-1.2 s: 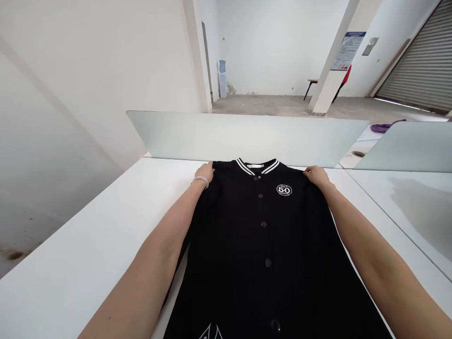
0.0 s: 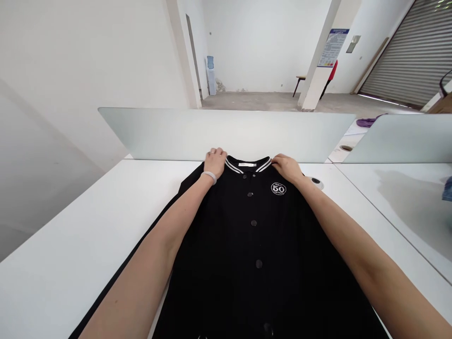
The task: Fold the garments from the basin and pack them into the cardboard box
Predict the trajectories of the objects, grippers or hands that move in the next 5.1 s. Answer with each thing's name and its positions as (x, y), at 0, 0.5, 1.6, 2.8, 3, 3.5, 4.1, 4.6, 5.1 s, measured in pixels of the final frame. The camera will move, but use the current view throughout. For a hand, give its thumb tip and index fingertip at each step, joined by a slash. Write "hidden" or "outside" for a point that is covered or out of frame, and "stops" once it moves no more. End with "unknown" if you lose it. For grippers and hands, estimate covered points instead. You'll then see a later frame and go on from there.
left hand: (227, 161)/(228, 160) (244, 168)/(245, 170) (250, 178)/(247, 173) (251, 178)/(248, 176) stops
right hand: (273, 165)/(270, 163) (258, 175)/(254, 172) (251, 174)/(249, 175) (251, 173)/(251, 173) (253, 176)/(249, 176) (250, 178)/(250, 177) stops

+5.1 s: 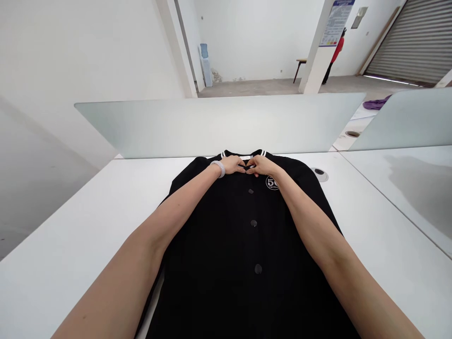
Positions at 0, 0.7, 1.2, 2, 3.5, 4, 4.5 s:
black button-up jacket with white striped collar and cuffs: (253, 268) (254, 268) (254, 269) (259, 323) outside outside outside
left hand: (245, 172)/(244, 171) (248, 169)/(245, 169) (246, 185)/(242, 174) (269, 224)/(262, 203) (277, 298)/(268, 258) outside unknown
right hand: (248, 173)/(248, 173) (247, 166)/(246, 167) (256, 190)/(255, 187) outside outside outside unknown

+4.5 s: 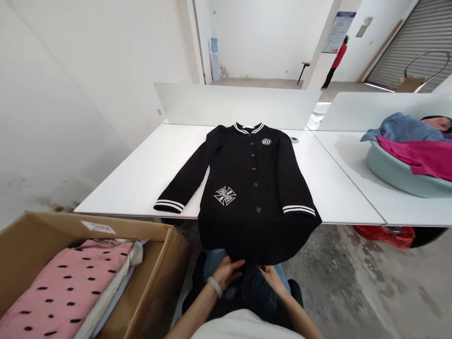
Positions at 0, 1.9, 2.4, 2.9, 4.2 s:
black button-up jacket with white striped collar and cuffs: (251, 186) (250, 173) stops
right hand: (251, 268)/(249, 272) (285, 146)/(287, 145) (287, 148)/(288, 148) (231, 120)/(229, 123) (212, 123)/(210, 122)

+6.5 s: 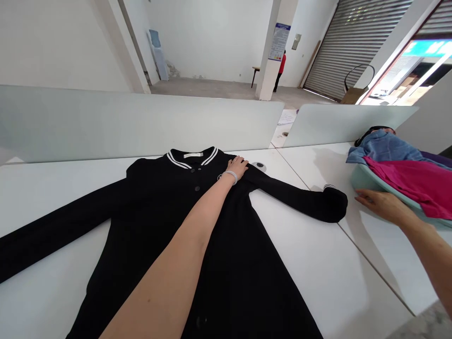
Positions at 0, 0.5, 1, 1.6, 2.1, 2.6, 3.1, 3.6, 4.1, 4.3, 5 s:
black button-up jacket with white striped collar and cuffs: (194, 260) (192, 261) (190, 257) (190, 251) (189, 249) (190, 252) (189, 255) (186, 257) (196, 262) (194, 265) (199, 260)
left hand: (246, 167)/(249, 164) (246, 165)/(250, 165) (247, 164)/(247, 164) (250, 159)/(252, 155) (250, 165)/(251, 166) (249, 161)/(250, 163) (250, 159)/(251, 159) (248, 173)/(245, 168) (208, 180)/(209, 172) (175, 177)/(180, 172) (116, 189)/(120, 180)
right hand: (356, 198)/(354, 193) (334, 198)/(327, 197) (350, 200)/(348, 199) (374, 211)/(369, 207) (349, 213)/(343, 214) (359, 213)/(352, 215) (378, 196)/(370, 195) (359, 207)/(361, 209) (352, 79)/(348, 91) (256, 58)/(255, 63) (230, 183)/(234, 182)

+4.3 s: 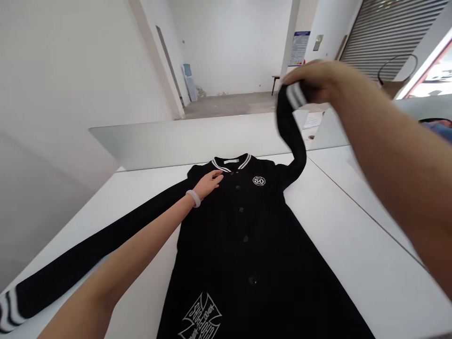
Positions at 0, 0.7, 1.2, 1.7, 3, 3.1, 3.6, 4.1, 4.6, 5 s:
left hand: (222, 176)/(224, 173) (184, 185)/(186, 179) (168, 187)/(167, 186) (165, 185)/(161, 193) (174, 192)/(172, 193) (173, 188)/(172, 189) (172, 189)/(173, 186) (253, 157)/(250, 165) (274, 162)/(271, 163) (266, 175)/(270, 171)
right hand: (285, 87)/(284, 89) (263, 181)/(266, 181) (267, 188)/(267, 185) (268, 186)/(265, 186) (272, 191)/(267, 191) (272, 191)/(267, 191) (271, 191)/(265, 190) (271, 191)/(265, 190) (273, 190)/(265, 189) (266, 190)/(265, 192)

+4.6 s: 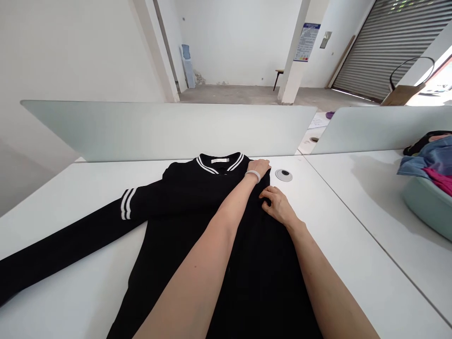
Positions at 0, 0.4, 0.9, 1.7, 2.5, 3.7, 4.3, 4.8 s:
left hand: (271, 166)/(268, 167) (261, 182)/(266, 177) (218, 198)/(217, 186) (138, 184)/(136, 183) (162, 212)/(171, 209) (94, 218)/(96, 213) (145, 200)/(141, 185) (269, 167)/(262, 171)
right hand: (267, 202)/(258, 199) (259, 201)/(258, 203) (260, 201)/(260, 203) (261, 203)/(260, 203) (266, 201)/(257, 201) (265, 203)/(257, 202) (277, 199)/(275, 197) (278, 199)/(276, 195)

